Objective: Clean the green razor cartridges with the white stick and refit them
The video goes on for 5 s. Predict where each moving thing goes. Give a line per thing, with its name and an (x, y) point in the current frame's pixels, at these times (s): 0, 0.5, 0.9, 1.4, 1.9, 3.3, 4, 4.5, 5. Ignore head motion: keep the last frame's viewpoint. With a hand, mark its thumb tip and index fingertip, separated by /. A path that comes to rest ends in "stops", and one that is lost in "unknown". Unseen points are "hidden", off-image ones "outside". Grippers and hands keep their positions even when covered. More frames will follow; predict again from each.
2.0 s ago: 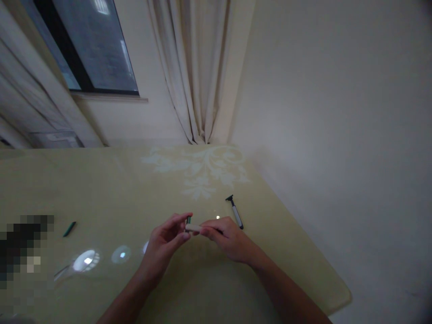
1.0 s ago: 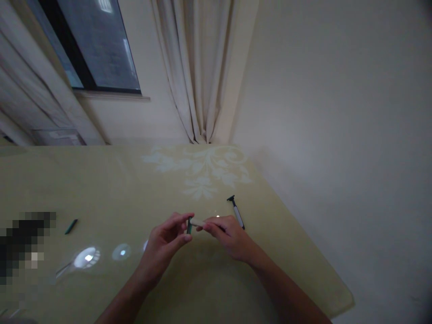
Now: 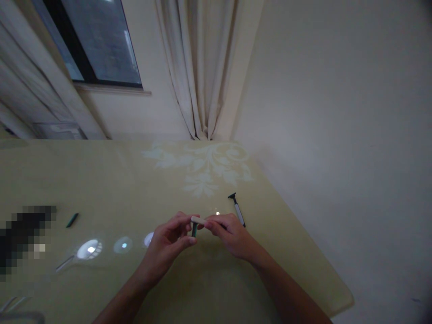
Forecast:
green razor cartridge: (194, 229) (194, 228) (188, 224) (192, 228) (192, 225) (191, 222) stops
left hand: (198, 236)/(200, 220) (198, 236)/(199, 218) (193, 232)/(193, 213) (195, 234)/(197, 214) stops

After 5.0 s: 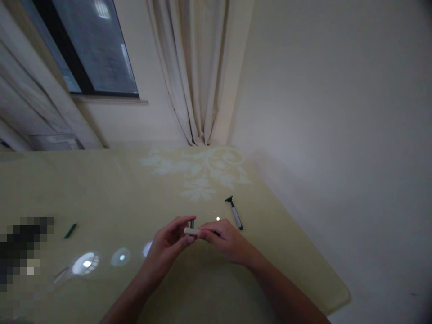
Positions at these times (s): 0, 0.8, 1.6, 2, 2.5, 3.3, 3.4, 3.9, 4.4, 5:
white cleaning stick: (196, 232) (202, 224) (197, 230) (201, 226) (196, 232) (203, 222) (200, 226) (200, 226) (198, 228) (202, 224)
right hand: (200, 231)/(202, 246) (202, 225)/(200, 238) (200, 230)/(202, 244) (201, 228)/(201, 241) (200, 229)/(199, 242) (202, 225)/(199, 237) stops

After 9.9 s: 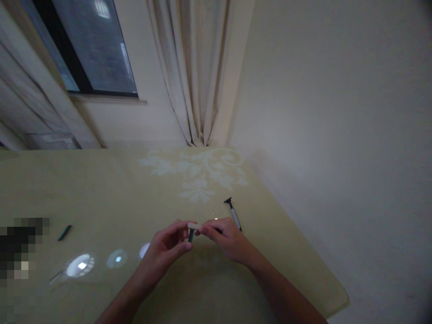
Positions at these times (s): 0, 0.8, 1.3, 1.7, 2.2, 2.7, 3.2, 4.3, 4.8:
green razor cartridge: (191, 235) (190, 235) (191, 234) (192, 231) (188, 231) (190, 227) (191, 230) (185, 221) (187, 216)
white cleaning stick: (198, 227) (197, 229) (199, 229) (191, 238) (199, 228) (195, 232) (200, 225) (196, 224) (194, 224)
left hand: (194, 243)/(196, 225) (194, 241)/(195, 223) (194, 241)/(195, 223) (195, 241)/(196, 224) (191, 237)/(193, 219) (192, 235)/(193, 219) (194, 236)/(195, 219) (188, 228)/(189, 212) (189, 224)/(191, 209)
right hand: (200, 228)/(197, 239) (200, 229)/(197, 241) (199, 229)/(200, 244) (196, 236)/(197, 251) (199, 229)/(196, 242) (198, 231)/(196, 243) (200, 227)/(197, 238) (198, 224)/(194, 235) (195, 224)/(193, 232)

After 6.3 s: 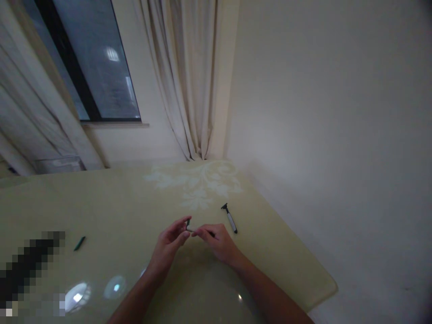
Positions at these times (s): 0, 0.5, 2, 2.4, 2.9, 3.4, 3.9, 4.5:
green razor cartridge: (188, 225) (189, 228) (193, 232) (192, 231) stops
white cleaning stick: (194, 231) (196, 230) (201, 226) stops
left hand: (190, 230)/(190, 217) (190, 232)/(191, 219) (192, 239)/(194, 226) stops

